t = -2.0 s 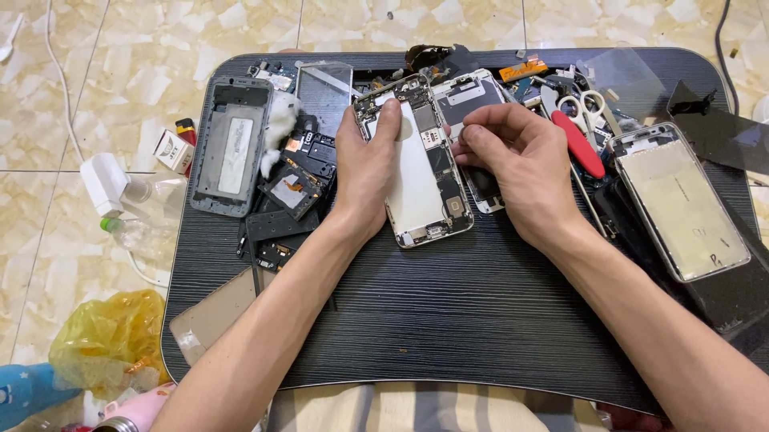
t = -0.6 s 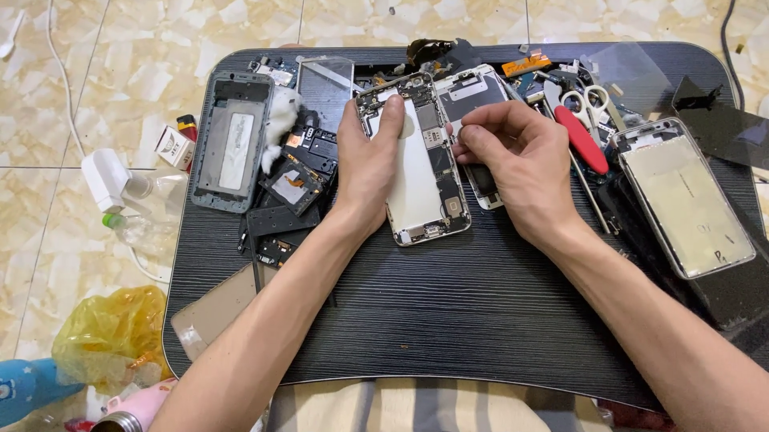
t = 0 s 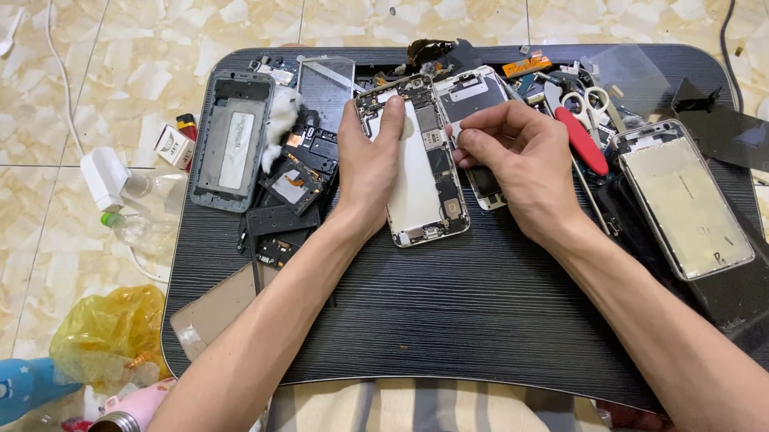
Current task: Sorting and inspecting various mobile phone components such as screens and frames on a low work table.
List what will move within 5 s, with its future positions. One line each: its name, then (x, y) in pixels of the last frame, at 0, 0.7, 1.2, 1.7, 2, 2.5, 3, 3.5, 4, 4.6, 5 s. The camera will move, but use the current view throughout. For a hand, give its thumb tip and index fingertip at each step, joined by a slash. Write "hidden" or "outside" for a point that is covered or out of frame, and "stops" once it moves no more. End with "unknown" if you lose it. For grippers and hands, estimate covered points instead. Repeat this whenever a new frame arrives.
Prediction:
left hand: (398, 102)/(365, 100) (400, 102)/(365, 102) (399, 103)/(395, 109) (400, 103)/(388, 104) (401, 103)/(359, 101) (401, 103)/(372, 101) (400, 102)/(377, 103) (400, 103)/(388, 106) (402, 104)/(359, 102) (397, 98)/(391, 106) (392, 100)/(388, 110)
right hand: (465, 138)/(463, 129) (465, 140)/(465, 128) (470, 136)/(474, 112) (466, 140)/(468, 126) (464, 141)/(466, 127) (464, 143)/(467, 132) (463, 140)/(468, 130) (465, 142)/(470, 130) (461, 143)/(464, 133) (466, 135)/(469, 125) (470, 132)/(475, 123)

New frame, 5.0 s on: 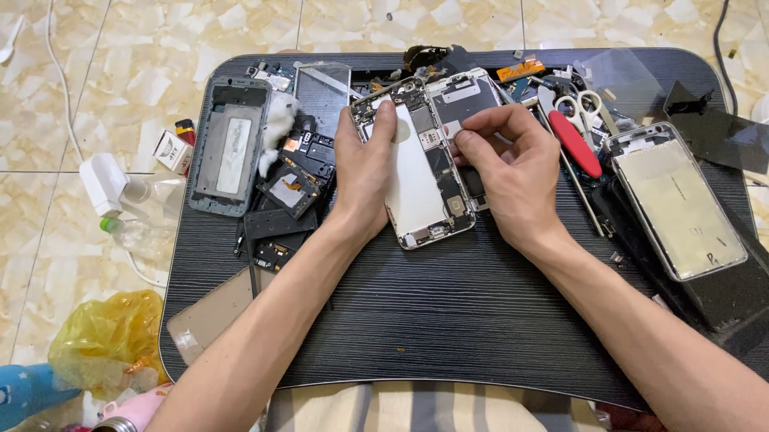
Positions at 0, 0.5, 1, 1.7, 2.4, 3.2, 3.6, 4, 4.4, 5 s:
left hand: (387, 104)/(384, 114) (384, 103)/(343, 112) (373, 107)/(371, 113) (378, 102)/(378, 112) (383, 102)/(383, 111) (380, 102)/(384, 112) (382, 102)/(383, 110) (383, 106)/(386, 114) (389, 103)/(390, 113) (394, 103)/(397, 122)
right hand: (464, 135)/(469, 127) (455, 144)/(462, 138) (448, 148)/(454, 143) (451, 145)/(455, 136) (461, 135)/(467, 127) (468, 143)/(441, 132) (461, 149)/(440, 137) (474, 134)/(479, 117) (470, 135)/(485, 121) (463, 140)/(487, 124)

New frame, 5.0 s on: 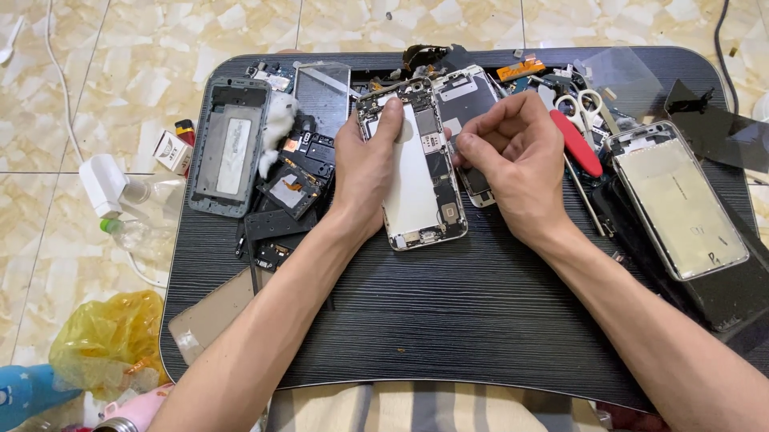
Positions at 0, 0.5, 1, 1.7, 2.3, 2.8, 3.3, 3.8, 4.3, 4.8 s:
open white phone housing with logic board: (412, 166) (411, 166) (410, 167) (411, 164) (415, 165) (418, 166) (414, 166) (390, 157) (361, 138) (380, 151)
left hand: (394, 101)/(398, 121) (398, 98)/(399, 116) (393, 101)/(389, 117) (392, 98)/(395, 115) (400, 102)/(395, 109) (395, 105)/(394, 115) (395, 106)/(355, 112) (355, 109)/(356, 112) (342, 88)/(343, 90) (360, 102)/(361, 102)
right hand: (464, 138)/(488, 122) (461, 144)/(474, 136) (460, 149)/(471, 140) (475, 130)/(462, 123) (461, 142)/(451, 150) (468, 140)/(459, 152) (493, 122)/(484, 130) (475, 130)/(480, 135) (414, 134)/(423, 134) (444, 150)/(459, 126)

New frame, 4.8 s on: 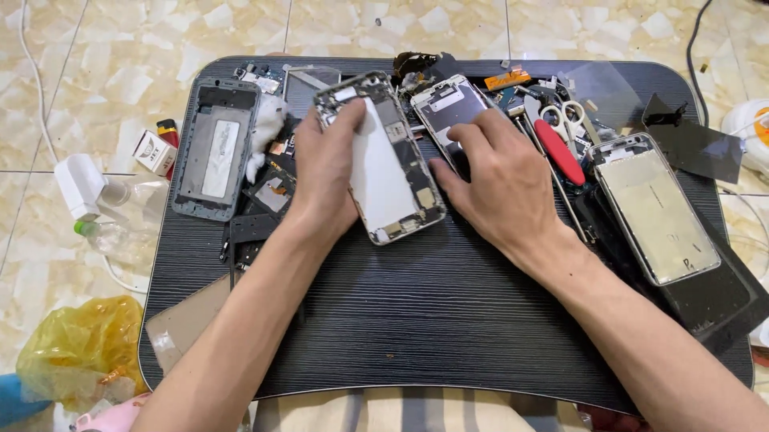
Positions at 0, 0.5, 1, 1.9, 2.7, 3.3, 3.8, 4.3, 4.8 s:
open white phone housing with logic board: (381, 157) (407, 171) (400, 180) (400, 168) (406, 204) (435, 233) stops
white-edged phone screen with dark back: (466, 134) (472, 138) (470, 138) (482, 131) (487, 131) (466, 121) (427, 135) (417, 149) (412, 158)
gray precision screwdriver: hidden hidden hidden (492, 154) (486, 157) (471, 160) (444, 154) (496, 121) (510, 106)
metal SIM ejector pin: hidden hidden (495, 138) (495, 138) (498, 140) (480, 139) (439, 135) (418, 153) (413, 167)
left hand: (361, 110)/(361, 110) (384, 120)/(378, 125) (376, 124)/(375, 132) (368, 123)/(371, 124) (408, 150)/(397, 126) (426, 118)/(421, 104) (399, 115)/(375, 98) (397, 121)/(374, 71) (405, 125)/(379, 77)
right hand: (441, 158)/(456, 135) (447, 151)/(484, 123) (449, 164)/(485, 112) (467, 163)/(512, 111) (464, 150)/(522, 118) (450, 157)/(497, 151) (447, 159)/(456, 155) (501, 119)/(492, 94) (533, 86)/(502, 95)

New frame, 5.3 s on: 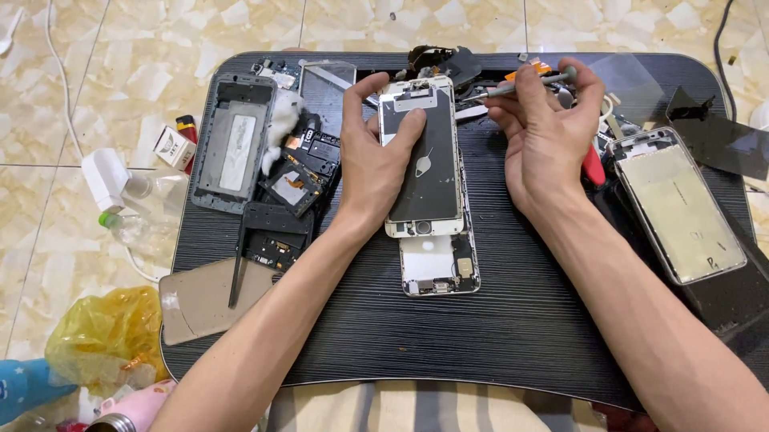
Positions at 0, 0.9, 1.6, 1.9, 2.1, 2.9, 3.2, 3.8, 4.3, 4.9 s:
right hand: (528, 76)/(563, 63) (522, 81)/(561, 60) (527, 87)/(563, 58) (519, 86)/(559, 54) (518, 86)/(557, 55) (515, 87)/(554, 56) (513, 89)/(560, 47) (518, 88)/(556, 47) (511, 94)/(558, 56) (532, 87)/(568, 58)

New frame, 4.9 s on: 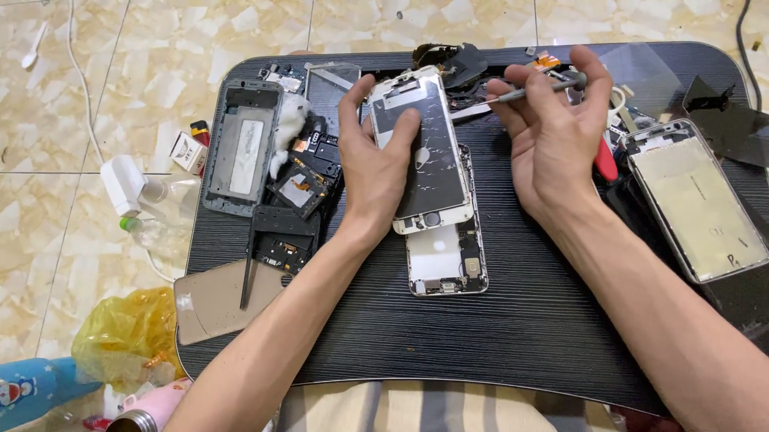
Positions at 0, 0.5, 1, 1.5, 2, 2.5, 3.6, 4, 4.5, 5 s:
open white phone housing with logic board: (446, 233) (446, 233) (446, 233) (457, 221) (489, 221) (489, 224) (550, 180) (541, 185) stops
white-edged phone screen with dark back: (421, 150) (416, 164) (434, 151) (375, 124) (334, 114) (353, 128) (378, 149) (385, 157) (392, 162) (406, 173)
gray precision screwdriver: (529, 91) (533, 105) (553, 106) hidden hidden hidden hidden hidden hidden hidden
metal SIM ejector pin: (422, 156) (417, 166) (433, 158) (379, 128) (341, 122) (359, 135) hidden hidden hidden hidden
left hand: (412, 118)/(369, 77) (398, 134)/(357, 98) (413, 127)/(371, 90) (359, 91)/(327, 45) (318, 80)/(282, 21) (343, 94)/(307, 41) (378, 113)/(348, 62) (415, 128)/(357, 70) (427, 146)/(370, 78) (437, 158)/(386, 87)
right hand: (535, 79)/(574, 48) (533, 89)/(567, 51) (548, 89)/(586, 49) (439, 181)/(456, 123) (454, 172)/(479, 114) (448, 186)/(503, 122) (522, 142)/(569, 88) (509, 156)/(546, 96) (506, 157)/(558, 99) (517, 151)/(577, 102)

